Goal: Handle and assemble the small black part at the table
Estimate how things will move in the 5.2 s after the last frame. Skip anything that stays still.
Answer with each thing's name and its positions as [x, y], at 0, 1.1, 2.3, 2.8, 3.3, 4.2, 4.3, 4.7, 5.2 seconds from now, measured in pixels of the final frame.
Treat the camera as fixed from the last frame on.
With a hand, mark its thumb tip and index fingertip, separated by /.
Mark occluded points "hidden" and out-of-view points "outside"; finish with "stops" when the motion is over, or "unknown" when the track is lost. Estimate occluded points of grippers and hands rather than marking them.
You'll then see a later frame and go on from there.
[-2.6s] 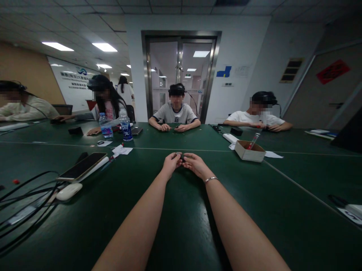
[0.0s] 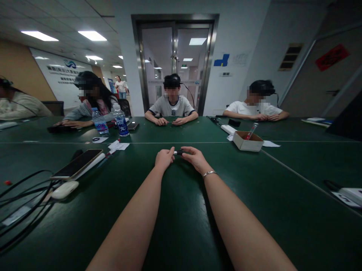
left hand: [174, 147]/[174, 159] [179, 155]/[177, 150] [176, 151]/[176, 148] [175, 152]/[176, 149] [174, 151]/[178, 151] stops

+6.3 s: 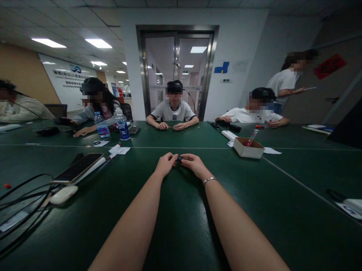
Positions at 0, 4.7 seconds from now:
left hand: [177, 155]/[176, 160] [173, 219]/[180, 206]
right hand: [181, 162]/[181, 156] [185, 152]/[181, 153]

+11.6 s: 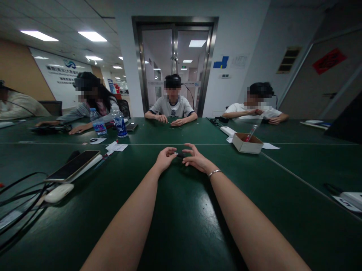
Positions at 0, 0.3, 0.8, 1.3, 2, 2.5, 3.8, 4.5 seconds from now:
left hand: [176, 155]/[176, 150] [176, 154]/[176, 150] [176, 153]/[176, 150] [176, 150]/[174, 161] [175, 153]/[178, 153] [176, 152]/[178, 153] [179, 155]/[180, 155] [181, 155]/[179, 156]
right hand: [181, 157]/[183, 146] [181, 157]/[183, 146] [181, 154]/[182, 148] [181, 160]/[180, 154] [183, 160]/[181, 154] [183, 156]/[182, 154] [177, 165]/[179, 158] [178, 162]/[178, 156]

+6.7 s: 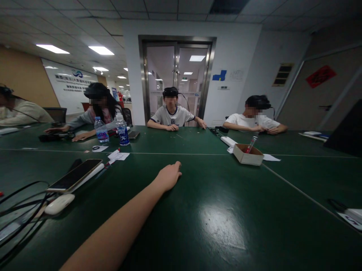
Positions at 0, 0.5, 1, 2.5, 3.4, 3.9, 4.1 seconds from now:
left hand: [181, 174]/[182, 167] [184, 166]/[183, 164] [180, 164]/[181, 163] [180, 163]/[182, 159] [180, 163]/[180, 161] [179, 165]/[182, 158] [181, 165]/[181, 162]

